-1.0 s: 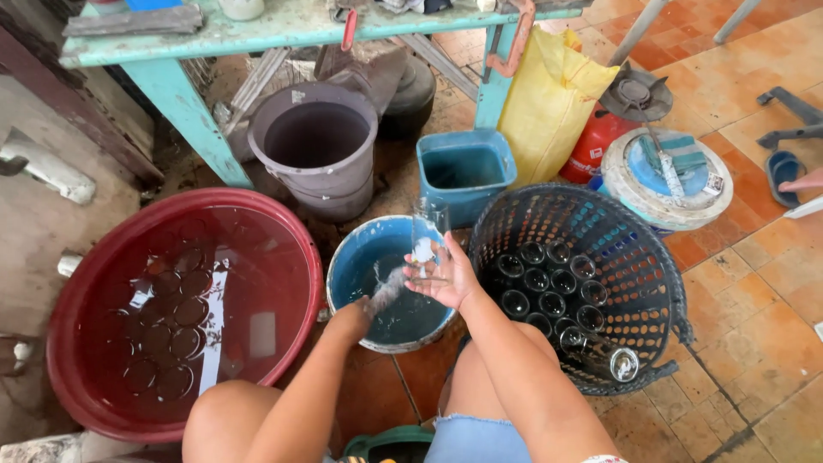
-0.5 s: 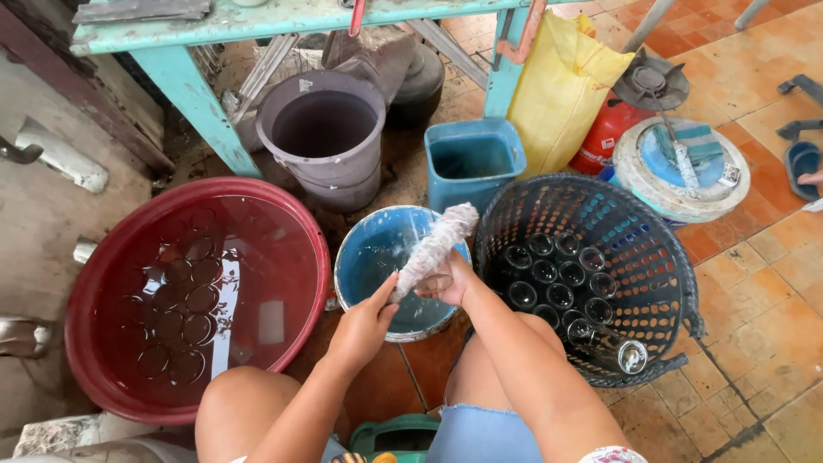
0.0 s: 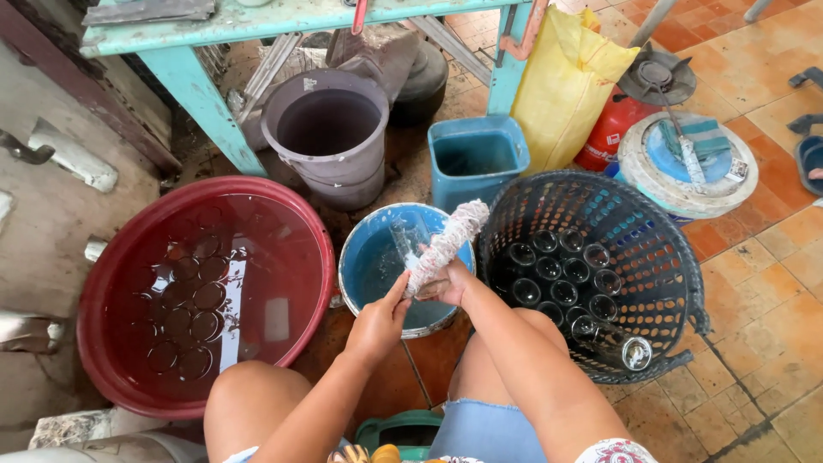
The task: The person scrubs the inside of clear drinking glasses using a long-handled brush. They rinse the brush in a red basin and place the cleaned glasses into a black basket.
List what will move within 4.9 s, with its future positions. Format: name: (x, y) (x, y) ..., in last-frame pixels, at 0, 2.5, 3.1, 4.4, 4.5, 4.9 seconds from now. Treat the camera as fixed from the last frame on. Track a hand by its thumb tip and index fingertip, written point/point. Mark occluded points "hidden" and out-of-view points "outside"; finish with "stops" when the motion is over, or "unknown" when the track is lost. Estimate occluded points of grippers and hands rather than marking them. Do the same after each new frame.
long-handled brush with white wrapped head: (432, 257) (394, 262) (397, 267) (378, 269) (366, 257) (386, 300)
tall clear drinking glass: (414, 248) (424, 265) (425, 266) (432, 248) (431, 239) (440, 230)
left hand: (409, 304)/(410, 272) (365, 317)/(373, 283) (366, 313)/(371, 281) (351, 315)/(360, 284) (349, 294)/(359, 271) (370, 314)/(375, 302)
right hand: (438, 241)/(418, 250) (438, 229)/(417, 242) (437, 231)/(414, 244) (439, 232)/(434, 241) stops

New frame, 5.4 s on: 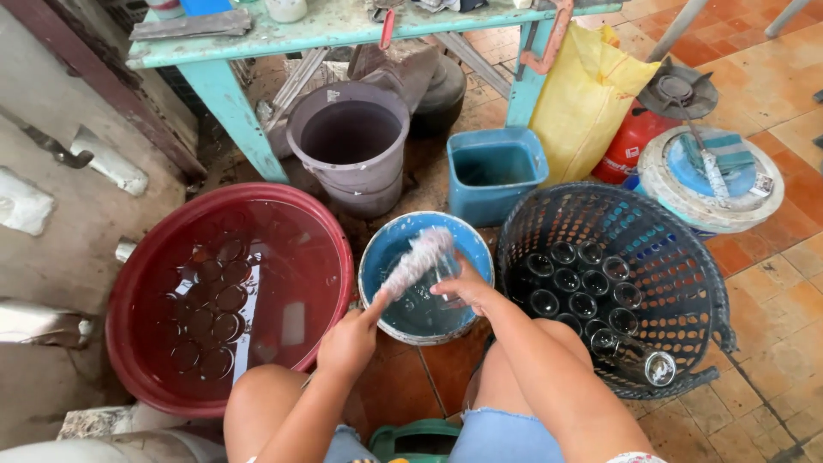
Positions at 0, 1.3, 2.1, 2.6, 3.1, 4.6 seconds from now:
long-handled brush with white wrapped head: (401, 277) (418, 291) (415, 276) (402, 253) (424, 262) (433, 298)
tall clear drinking glass: (447, 273) (458, 271) (455, 271) (443, 265) (450, 251) (464, 260)
left hand: (372, 319)/(384, 295) (387, 316)/(384, 283) (387, 326)/(392, 287) (384, 303)/(386, 268) (387, 306)/(399, 268) (396, 353)/(414, 312)
right hand: (429, 292)/(457, 252) (445, 289)/(467, 248) (440, 284)/(454, 250) (438, 280)/(450, 239) (440, 264)/(465, 229) (477, 234)/(448, 245)

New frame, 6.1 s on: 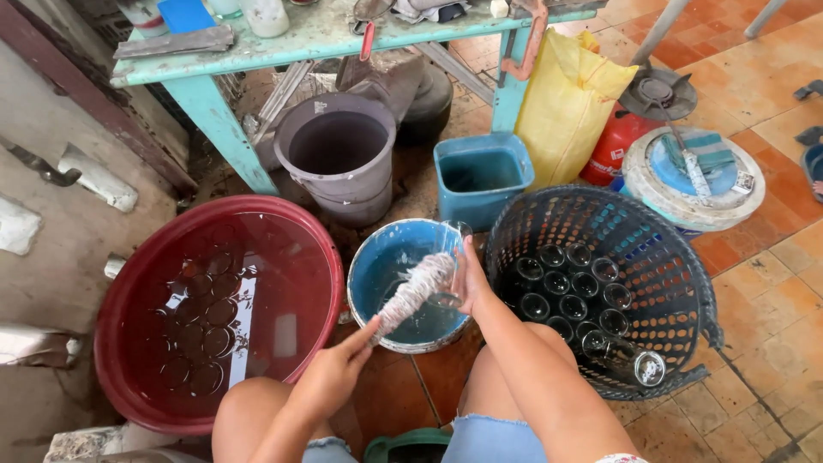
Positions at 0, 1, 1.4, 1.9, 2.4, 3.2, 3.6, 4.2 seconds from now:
long-handled brush with white wrapped head: (403, 304) (382, 284) (367, 290) (380, 277) (376, 270) (385, 270) (353, 257) (380, 265)
tall clear drinking glass: (449, 265) (439, 266) (437, 278) (436, 299) (447, 285) (442, 287) (445, 268) (439, 283)
left hand: (365, 345)/(376, 315) (372, 303)/(377, 293) (347, 321)/(346, 317) (347, 291)/(349, 284) (347, 283)/(348, 278) (355, 280)/(359, 273) (327, 277)/(327, 272) (350, 275)/(347, 280)
right hand: (471, 236)/(452, 246) (449, 250)/(436, 240) (420, 279)/(444, 252) (418, 291)/(430, 270) (425, 281)/(448, 251) (421, 283)/(447, 258) (438, 263)/(445, 240) (428, 277)/(439, 257)

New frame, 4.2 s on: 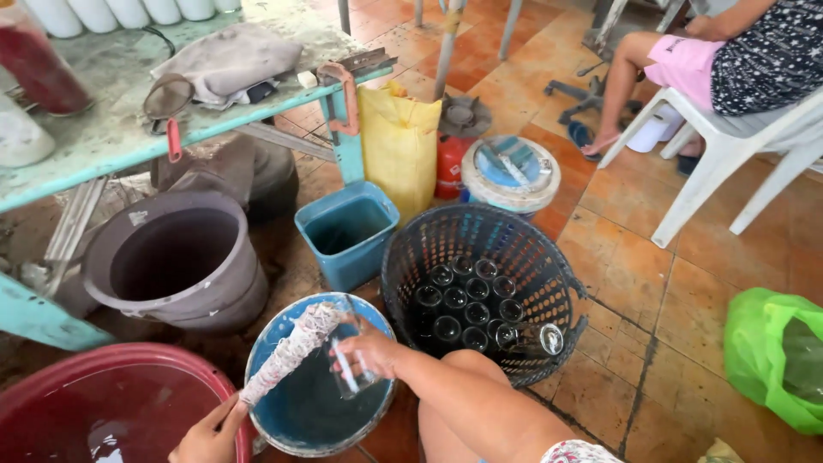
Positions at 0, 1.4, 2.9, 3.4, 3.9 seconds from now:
tall clear drinking glass: (348, 354) (349, 358) (348, 365) (343, 372) (352, 358)
right hand: (335, 354)/(338, 325) (333, 356)/(339, 324) (329, 362)/(347, 327) (327, 373)/(348, 332) (335, 357)/(344, 325)

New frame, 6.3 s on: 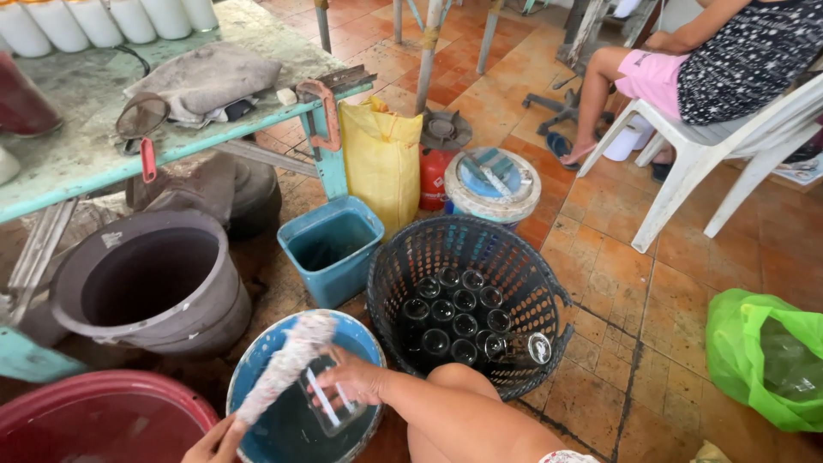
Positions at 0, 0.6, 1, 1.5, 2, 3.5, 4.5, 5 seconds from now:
long-handled brush with white wrapped head: (273, 381) (296, 403) (288, 395) (284, 429) (261, 406) (265, 398) (269, 426) (248, 397)
tall clear drinking glass: (327, 388) (340, 342) (340, 355) (333, 350) (346, 359) (344, 366) (333, 342) (337, 335)
left hand: (241, 421)/(243, 419) (258, 428)/(267, 418) (252, 423)/(257, 413) (275, 425)/(271, 436) (225, 454)/(225, 437) (231, 438)/(234, 422) (259, 429)/(259, 430) (235, 458)/(227, 450)
right hand: (315, 383)/(311, 351) (351, 310)/(326, 319) (347, 314)/(321, 332) (335, 337)/(328, 339) (323, 372)/(352, 328) (318, 387)/(346, 325) (346, 321)/(327, 329) (342, 318)/(327, 324)

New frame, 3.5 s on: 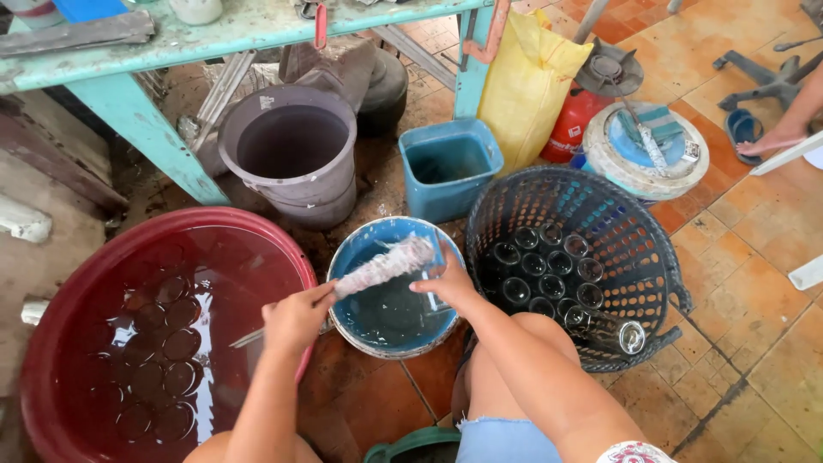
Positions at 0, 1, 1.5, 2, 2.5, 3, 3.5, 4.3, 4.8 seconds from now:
long-handled brush with white wrapped head: (365, 275) (357, 301) (353, 269) (409, 266) (411, 273) (405, 273) (391, 270) (397, 267) (385, 272)
tall clear drinking glass: (435, 277) (435, 251) (440, 246) (431, 262) (438, 252) (435, 261) (426, 270) (429, 254) (429, 252)
left hand: (334, 296)/(336, 285) (349, 299)/(349, 300) (334, 312)/(327, 304) (389, 322)/(395, 284) (384, 340)/(391, 297) (378, 340)/(383, 296) (370, 328)/(372, 291) (376, 331)/(378, 289) (366, 338)/(368, 295)
right hand: (409, 285)/(445, 241) (454, 237)/(433, 238) (451, 232)/(433, 233) (438, 234)/(411, 251) (454, 226)/(418, 243) (444, 226)/(407, 242) (435, 234)/(417, 236) (447, 227)/(419, 234) (417, 258)/(431, 217)

